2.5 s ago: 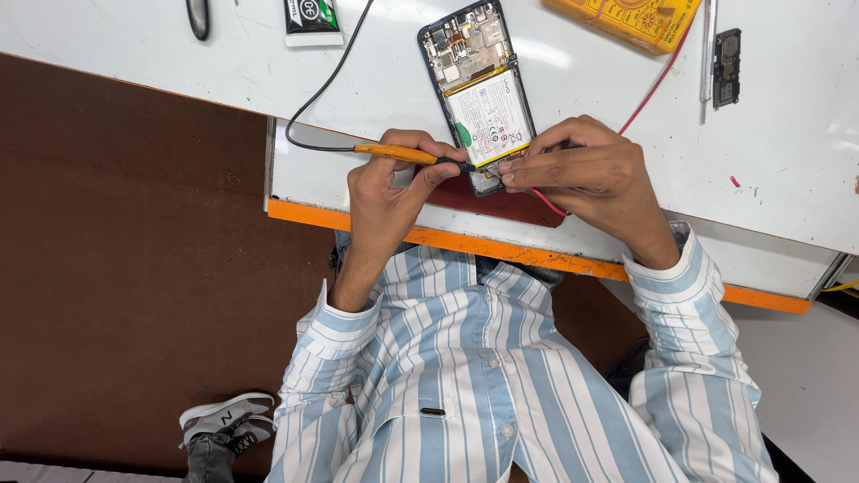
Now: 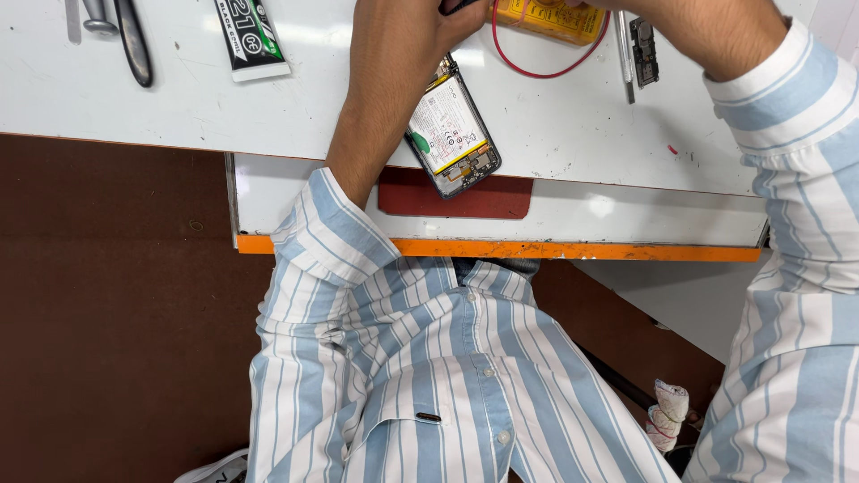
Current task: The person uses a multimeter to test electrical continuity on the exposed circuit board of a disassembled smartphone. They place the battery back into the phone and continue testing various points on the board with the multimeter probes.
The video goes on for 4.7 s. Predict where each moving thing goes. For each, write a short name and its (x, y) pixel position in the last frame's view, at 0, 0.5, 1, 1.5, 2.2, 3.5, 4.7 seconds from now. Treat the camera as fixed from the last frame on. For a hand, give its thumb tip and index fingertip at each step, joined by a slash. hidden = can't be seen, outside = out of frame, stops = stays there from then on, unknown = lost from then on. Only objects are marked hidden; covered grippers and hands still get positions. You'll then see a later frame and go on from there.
orange-handled probe with black lead: (456, 5) (464, 4) (429, 17) (421, 164) (425, 154) stops
red multimeter probe: hidden hidden hidden (546, 146) (530, 155) (511, 161) (511, 160)
opened smartphone with battery: (450, 127) (450, 127) (450, 127) (437, 104) (434, 105) stops
left hand: outside/(464, 12) outside (455, 54)/(442, 27) (467, 180)/(460, 155) (463, 177)/(458, 161) (452, 171)/(463, 170) (454, 172)/(461, 165)

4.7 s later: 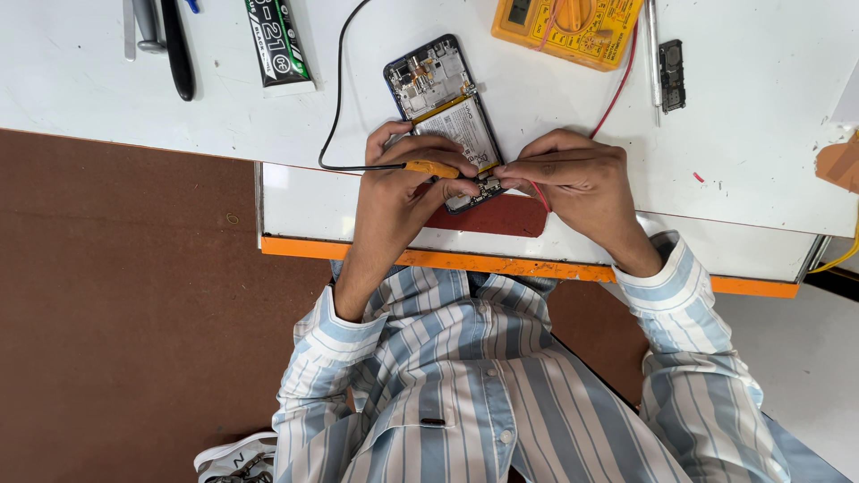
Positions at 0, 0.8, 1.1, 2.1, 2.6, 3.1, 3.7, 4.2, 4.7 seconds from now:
orange-handled probe with black lead: (436, 169) (436, 169) (436, 171) (432, 166) (434, 163) (390, 136) outside outside outside
red multimeter probe: (526, 178) (524, 177) (524, 179) (519, 179) (518, 175) (563, 152) (549, 13) (544, 44) (637, 17)
yellow digital multimeter: (565, 24) (565, 24) (565, 24) (565, 24) (565, 24) (565, 24) outside outside outside
left hand: (468, 187)/(475, 182) (469, 190)/(475, 184) (470, 193)/(474, 185) (468, 187)/(469, 182) (468, 185)/(470, 178) (447, 159)/(443, 142) (475, 0)/outside outside/(458, 11) outside
right hand: (506, 186)/(501, 168) (508, 186)/(502, 168) (509, 184)/(501, 169) (512, 174)/(498, 164) (514, 173)/(500, 164) (539, 155)/(541, 140) (500, 63)/outside (505, 61)/(515, 35) (624, 22)/outside

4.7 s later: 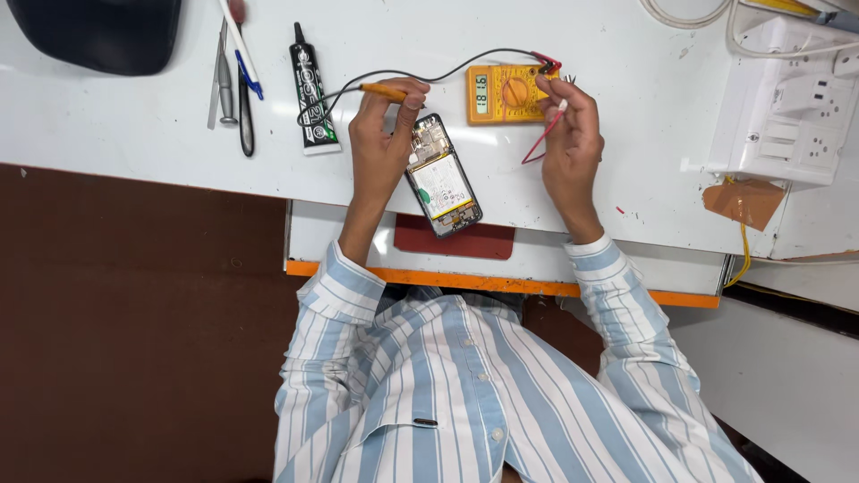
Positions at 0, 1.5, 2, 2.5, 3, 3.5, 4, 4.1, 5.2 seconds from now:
orange-handled probe with black lead: (389, 91) (471, 114) (418, 116) (431, 194) stops
red multimeter probe: (560, 107) (478, 146) (540, 140) (500, 217) (499, 220) stops
left hand: (418, 93)/(421, 93) (462, 120)/(468, 94) (445, 126)/(438, 121) (457, 213)/(456, 197) (461, 214)/(458, 200) stops
right hand: (552, 110)/(549, 90) (484, 143)/(493, 125) (522, 143)/(525, 135) (491, 221)/(490, 208) (489, 224)/(487, 209) stops

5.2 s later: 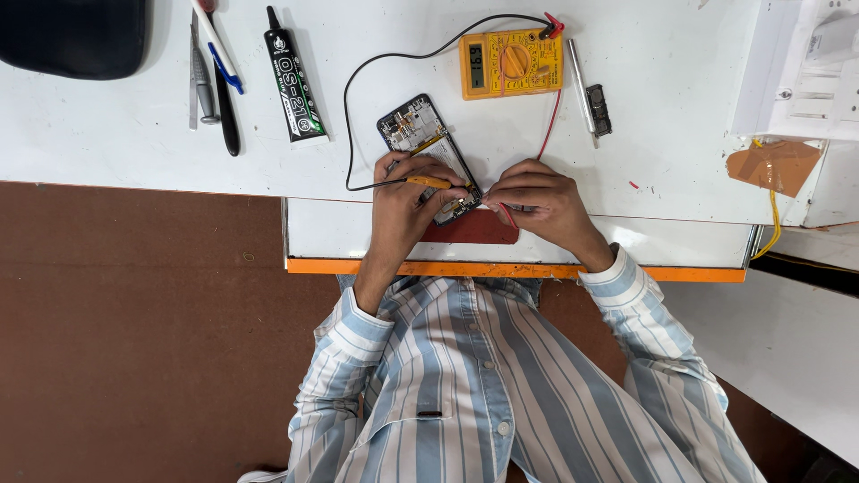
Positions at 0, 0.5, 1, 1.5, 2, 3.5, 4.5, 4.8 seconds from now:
orange-handled probe with black lead: (432, 181) (433, 183) (416, 178) (408, 174) (409, 174) (461, 70) (473, 48) (469, 43)
red multimeter probe: (499, 207) (499, 207) (536, 184) (543, 176) (544, 172) (535, 61) (526, 41) (523, 41)
left hand: (461, 197)/(459, 188) (462, 197)/(461, 190) (454, 192)/(449, 185) (451, 191)/(443, 182) (451, 191)/(444, 181) (465, 92)/(458, 76) (483, 72)/(472, 27) (478, 71)/(469, 26)
right hand: (490, 210)/(489, 197) (489, 212)/(489, 199) (517, 186)/(519, 178) (530, 179)/(532, 172) (534, 176)/(544, 165) (526, 71)/(536, 59) (514, 49)/(535, 43) (510, 51)/(526, 54)

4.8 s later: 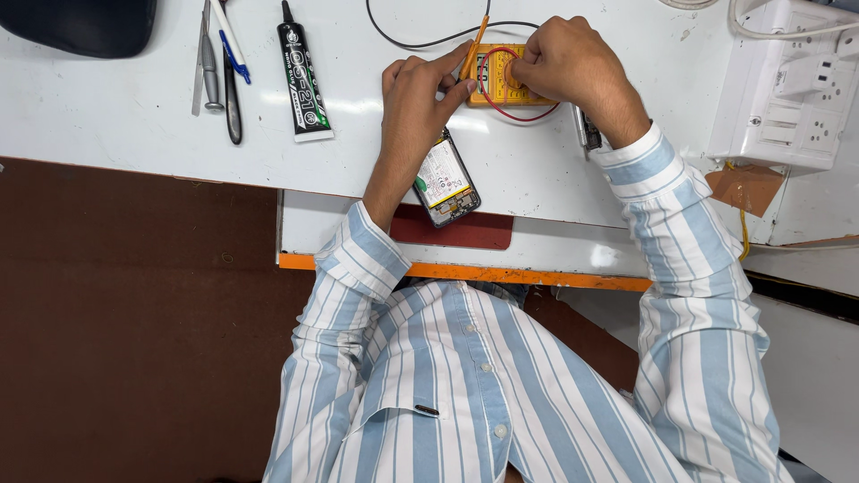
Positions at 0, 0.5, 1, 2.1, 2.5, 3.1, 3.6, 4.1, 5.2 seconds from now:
orange-handled probe with black lead: (472, 54) (470, 54) (471, 55) (473, 55) (474, 55) (472, 52) (422, 51) (398, 147) (411, 166)
red multimeter probe: (522, 56) (532, 53) (521, 80) (526, 74) (527, 74) (527, 73) (567, 74) (532, 164) (507, 188)
left hand: (479, 81)/(472, 38) (478, 80)/(471, 38) (478, 81)/(471, 40) (479, 81)/(472, 37) (479, 81)/(472, 37) (479, 81)/(471, 36) (445, 89)/(432, 76) (430, 162)/(424, 150) (445, 192)/(439, 180)
right hand: (510, 64)/(524, 68) (523, 58)/(534, 57) (532, 84)/(516, 65) (523, 84)/(524, 67) (525, 84)/(524, 66) (524, 81)/(521, 64) (573, 71)/(575, 60) (527, 166)/(527, 154) (500, 191)/(497, 182)

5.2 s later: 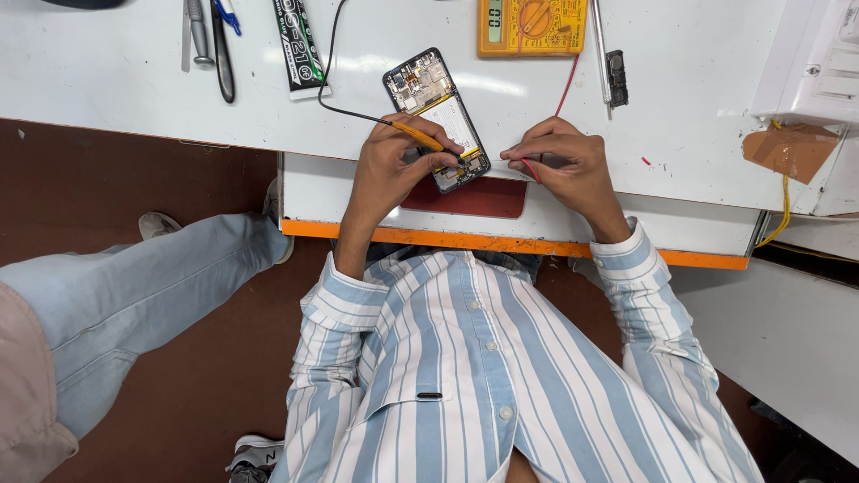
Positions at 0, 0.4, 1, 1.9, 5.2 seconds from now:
orange-handled probe with black lead: (421, 137) (425, 134) (428, 138) (427, 137) outside
red multimeter probe: (521, 161) (521, 160) (500, 172) (503, 171) (462, 94)
left hand: (456, 165)/(450, 152) (458, 162)/(451, 153) (458, 166)/(451, 155) (458, 165)/(448, 149) (366, 78)/(367, 72)
right hand: (514, 163)/(511, 154) (514, 162)/(512, 153) (503, 174)/(494, 162) (501, 172)/(493, 161) unknown

